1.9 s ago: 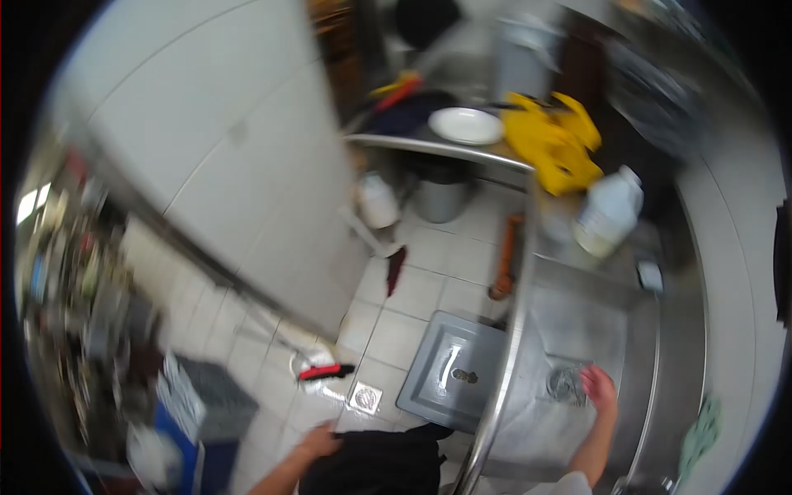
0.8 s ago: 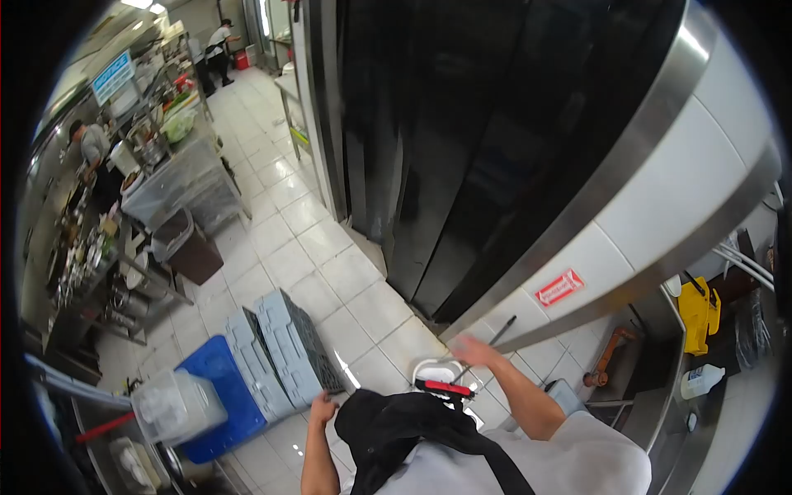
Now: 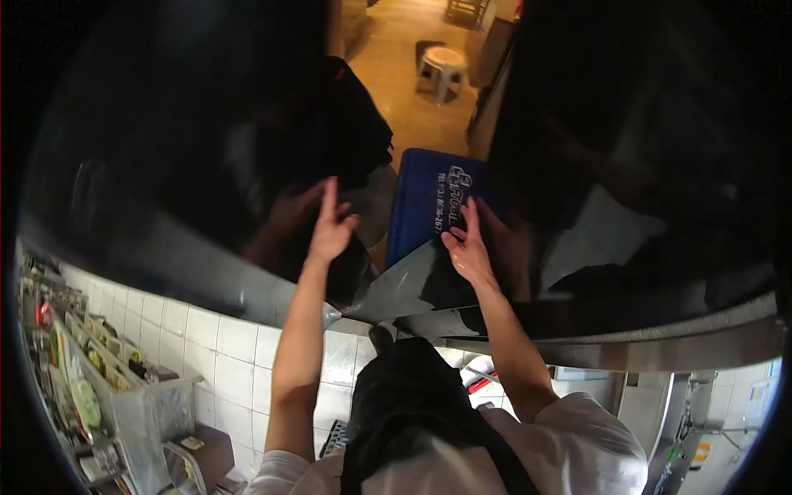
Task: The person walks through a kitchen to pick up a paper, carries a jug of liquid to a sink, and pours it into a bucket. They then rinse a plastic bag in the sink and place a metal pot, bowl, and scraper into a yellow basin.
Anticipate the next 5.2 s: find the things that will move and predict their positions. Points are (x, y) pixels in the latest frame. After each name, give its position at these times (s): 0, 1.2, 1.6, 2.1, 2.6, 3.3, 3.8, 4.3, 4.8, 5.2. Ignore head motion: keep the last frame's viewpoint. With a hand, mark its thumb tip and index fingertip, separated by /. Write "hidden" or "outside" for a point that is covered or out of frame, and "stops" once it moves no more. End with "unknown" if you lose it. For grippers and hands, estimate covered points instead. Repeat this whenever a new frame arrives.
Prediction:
left hand: (353, 219)/(331, 178) (326, 148)/(325, 164) (385, 53)/(387, 56) (396, 53)/(393, 57) (385, 61)/(392, 67) (307, 22)/(302, 28) (251, 23)/(244, 29) (214, 27)/(208, 31) (175, 41)/(172, 45) (172, 56)/(171, 58)
right hand: (445, 233)/(470, 198) (510, 148)/(516, 153) (492, 136)/(493, 141) (479, 91)/(480, 93) (400, 40)/(402, 44) (332, 29)/(336, 32) (247, 39)/(248, 41) (221, 67)/(222, 68) (199, 43)/(199, 44) (207, 3)/(209, 2)

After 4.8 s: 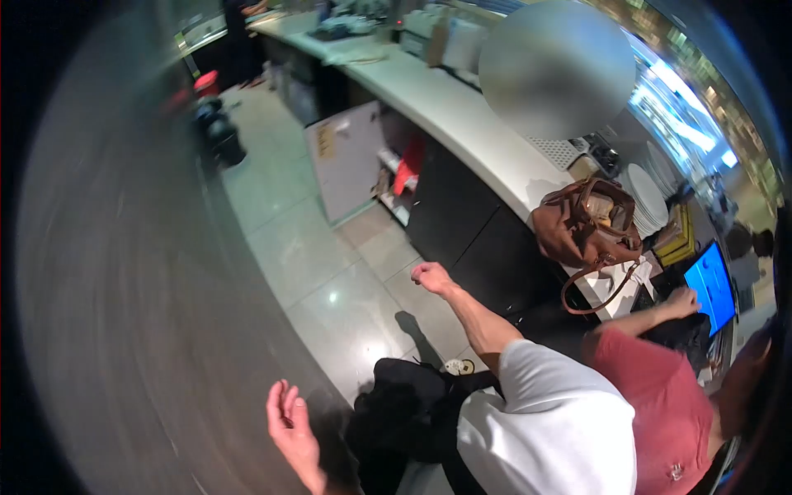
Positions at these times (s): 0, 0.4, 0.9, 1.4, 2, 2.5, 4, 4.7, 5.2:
folded white paper napkin: hidden (520, 50) (519, 54) (528, 41) (505, 159) (535, 407) outside hidden hidden
left hand: (296, 397)/(277, 381) (304, 233)/(301, 233) (352, 166)/(351, 163) (449, 67)/(456, 68) (492, 169)/(500, 179) (525, 400)/(519, 405) outside unknown
right hand: (412, 270)/(412, 273) (510, 62)/(513, 64) (519, 59)/(522, 60) (534, 48)/(538, 51) (482, 164)/(487, 168) (511, 406)/(515, 408) outside unknown

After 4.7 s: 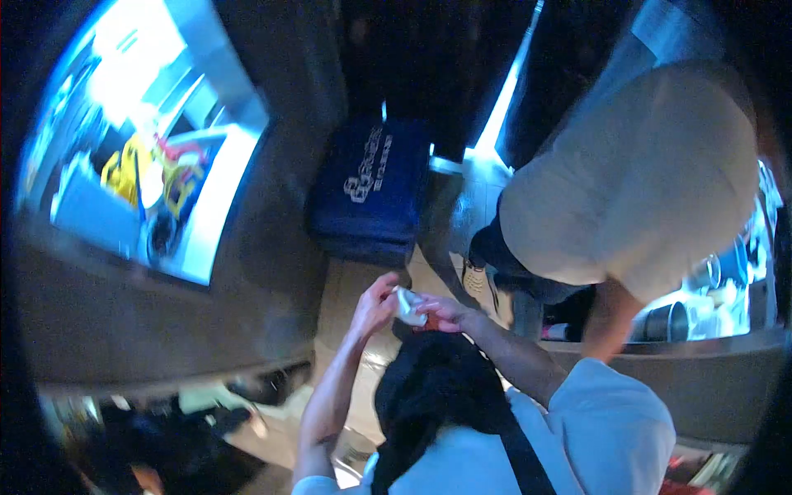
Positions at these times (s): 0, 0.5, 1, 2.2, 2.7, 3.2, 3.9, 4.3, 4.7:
black plastic strip curtain: (452, 68) (452, 68) (452, 68) outside hidden hidden hidden hidden hidden
folded white paper napkin: (410, 307) (477, 227) (504, 119) (469, 33) (361, 1) (311, 10) (239, 32) (221, 48) (199, 81)
left hand: (392, 294)/(393, 279) (346, 230)/(348, 231) (439, 93)/(431, 90) outside outside/(330, 1) (310, 11)/(308, 14) (240, 30)/(236, 34) (221, 46)/(218, 50) (199, 81)/(196, 85)
right hand: (415, 301)/(404, 297) (477, 222)/(482, 224) (516, 121)/(511, 117) (469, 31)/(475, 33) outside/(360, 0) (310, 7)/(305, 11) (239, 30)/(236, 33) (204, 87)/(203, 90) (210, 113)/(211, 115)

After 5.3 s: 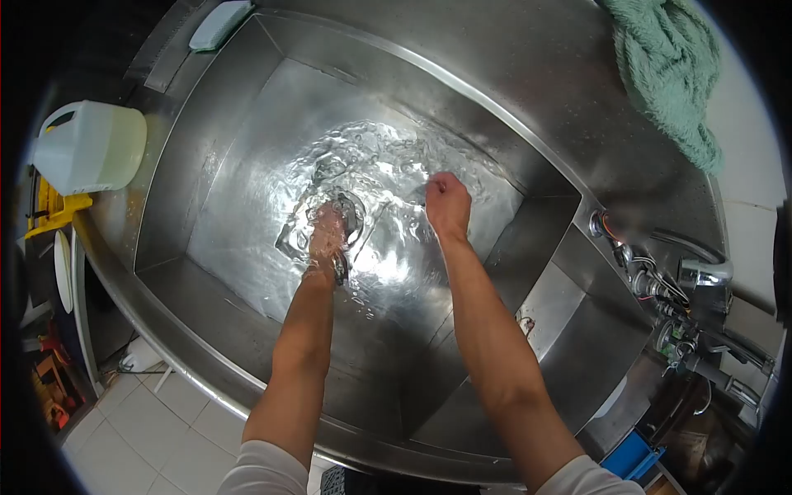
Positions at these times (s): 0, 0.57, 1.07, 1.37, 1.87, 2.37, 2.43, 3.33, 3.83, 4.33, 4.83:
left hand: (337, 223)/(333, 208) (340, 222)/(340, 212) (328, 249)/(326, 233) (344, 248)/(347, 217) (331, 250)/(337, 225) (329, 254)/(337, 222) (333, 257)/(339, 225) (338, 254)/(338, 226) (329, 255)/(335, 234) (331, 254)/(335, 224) (335, 253)/(336, 226)
right hand: (433, 181)/(433, 179) (436, 184)/(443, 174) (335, 239)/(330, 221) (322, 241)/(324, 219) (342, 240)/(335, 223) (320, 241)/(313, 219) (326, 239)/(321, 216) (336, 244)/(331, 222) (335, 242)/(329, 225) (330, 243)/(330, 224) (335, 244)/(336, 226)

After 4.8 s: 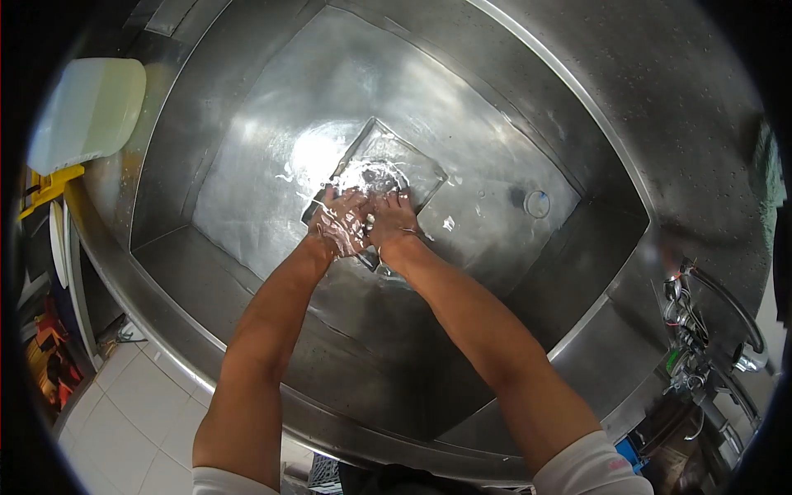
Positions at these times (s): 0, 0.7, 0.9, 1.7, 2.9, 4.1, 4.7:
right hand: (369, 223)/(370, 200) (369, 245)/(367, 214) (366, 230)/(369, 201) (364, 224)/(366, 195) (370, 219)/(368, 193) (358, 215)/(358, 197) (380, 206)/(375, 189)

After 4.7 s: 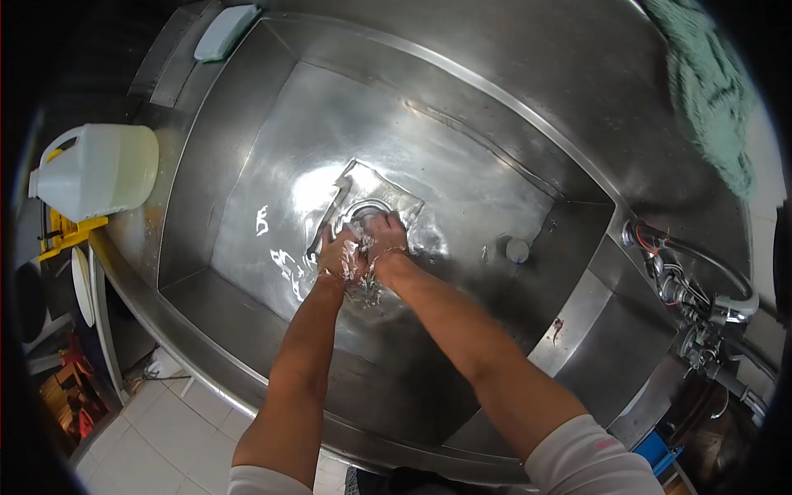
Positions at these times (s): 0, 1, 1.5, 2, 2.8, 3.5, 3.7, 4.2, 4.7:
small white and blue cap: (517, 250) (517, 250) hidden hidden outside (509, 494) (501, 494) (494, 492) (500, 491)
brownish food scrap: (557, 328) (557, 328) (557, 328) (557, 328) (557, 328) (530, 323) hidden hidden hidden
left hand: (368, 258)/(366, 230) (369, 252)/(369, 229) (368, 238)/(375, 215) (381, 359)/(374, 319) (473, 494)/(461, 491) (459, 460)/(452, 462) stops
right hand: (372, 237)/(367, 223) (394, 255)/(384, 233) (459, 286)/(456, 277) (612, 427)/(618, 416) (562, 410)/(563, 402) (532, 329)/(536, 317) (521, 329)/(527, 315) (519, 323)/(521, 313) (519, 323)/(520, 316)

